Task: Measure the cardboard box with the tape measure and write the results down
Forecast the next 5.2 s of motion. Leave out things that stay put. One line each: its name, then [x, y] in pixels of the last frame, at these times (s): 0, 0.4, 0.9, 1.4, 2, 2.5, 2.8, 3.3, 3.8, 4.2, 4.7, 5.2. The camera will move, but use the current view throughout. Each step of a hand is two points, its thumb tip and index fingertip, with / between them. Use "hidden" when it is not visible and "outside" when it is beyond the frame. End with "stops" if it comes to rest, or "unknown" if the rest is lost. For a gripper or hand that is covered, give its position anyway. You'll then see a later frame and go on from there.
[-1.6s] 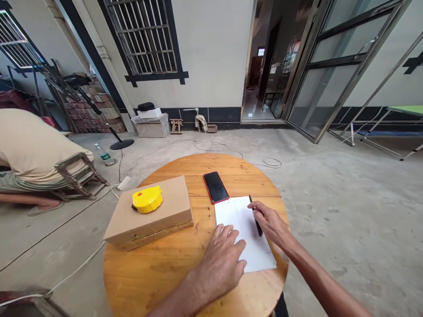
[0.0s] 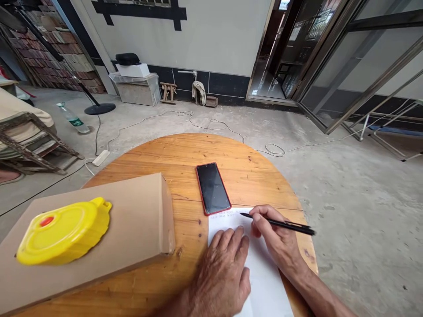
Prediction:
black pen: [278, 224] [270, 220] [267, 220] [265, 220] [266, 221] [270, 220] stops

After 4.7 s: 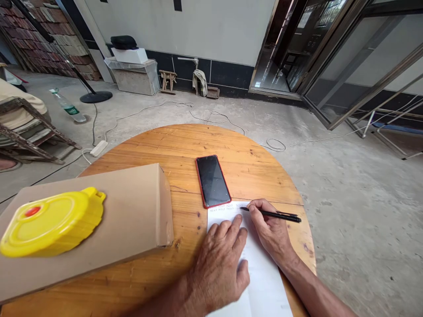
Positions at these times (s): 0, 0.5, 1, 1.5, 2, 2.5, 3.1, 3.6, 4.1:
black pen: [271, 214] [271, 214] [271, 214] [274, 215] [273, 215] [277, 214] [275, 214] [274, 215] [287, 215]
right hand: [252, 206]/[248, 211] [251, 206]/[249, 211] [252, 206]/[249, 212] [255, 206]/[251, 212] [254, 207]/[250, 212] [256, 206]/[253, 211] [255, 206]/[252, 211] [255, 207]/[251, 212] [265, 202]/[261, 206]

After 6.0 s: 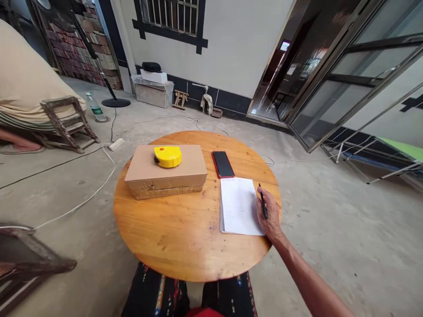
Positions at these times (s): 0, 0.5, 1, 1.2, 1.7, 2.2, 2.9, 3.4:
black pen: [263, 203] [263, 202] [257, 194] [251, 190] [249, 183] [247, 190] [247, 190] hidden
right hand: [259, 199]/[257, 189] [259, 199]/[256, 189] [258, 195]/[249, 183] [252, 189]/[243, 181] [251, 181]/[241, 177] [255, 188]/[243, 183] [253, 189]/[247, 185] [226, 180]/[222, 176]

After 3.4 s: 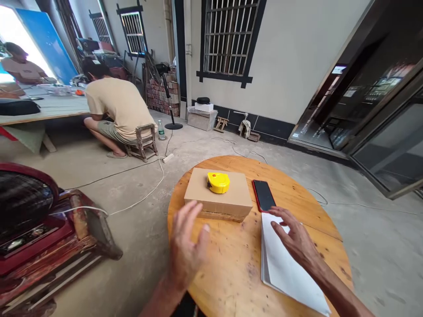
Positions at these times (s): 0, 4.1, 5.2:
yellow tape measure: [219, 182] outside [304, 222]
brown cardboard box: [219, 195] [219, 195] [229, 224]
left hand: [205, 225]/[203, 206] [228, 275]/[241, 266] [234, 242]/[239, 235]
right hand: [274, 220]/[267, 213] outside/[335, 297] [296, 224]/[275, 222]

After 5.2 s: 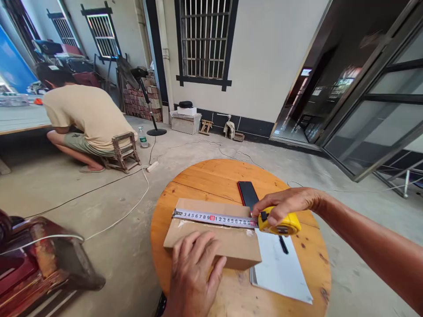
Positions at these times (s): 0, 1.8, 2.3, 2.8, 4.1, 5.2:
yellow tape measure: [279, 221] hidden hidden [291, 307] hidden hidden
brown cardboard box: [213, 232] [207, 228] [208, 231] [208, 230] [206, 218] [206, 215]
left hand: [217, 252]/[221, 244] [179, 247]/[185, 236] [180, 246]/[185, 237] [181, 252]/[157, 231] [172, 239]/[169, 222] [158, 246]/[157, 228]

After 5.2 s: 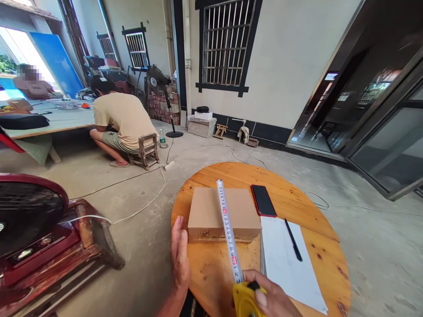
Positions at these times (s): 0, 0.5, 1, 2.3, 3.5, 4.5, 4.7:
black pen: [293, 240] [293, 240] [293, 240] hidden [375, 260] [316, 229] [315, 228]
yellow tape measure: hidden hidden [267, 297] [213, 193] stops
left hand: [181, 230]/[179, 216] [175, 234]/[176, 228] [178, 240]/[174, 236] [192, 229]/[177, 214] [301, 267]/[307, 257] [307, 272]/[301, 245] [307, 271]/[301, 246]

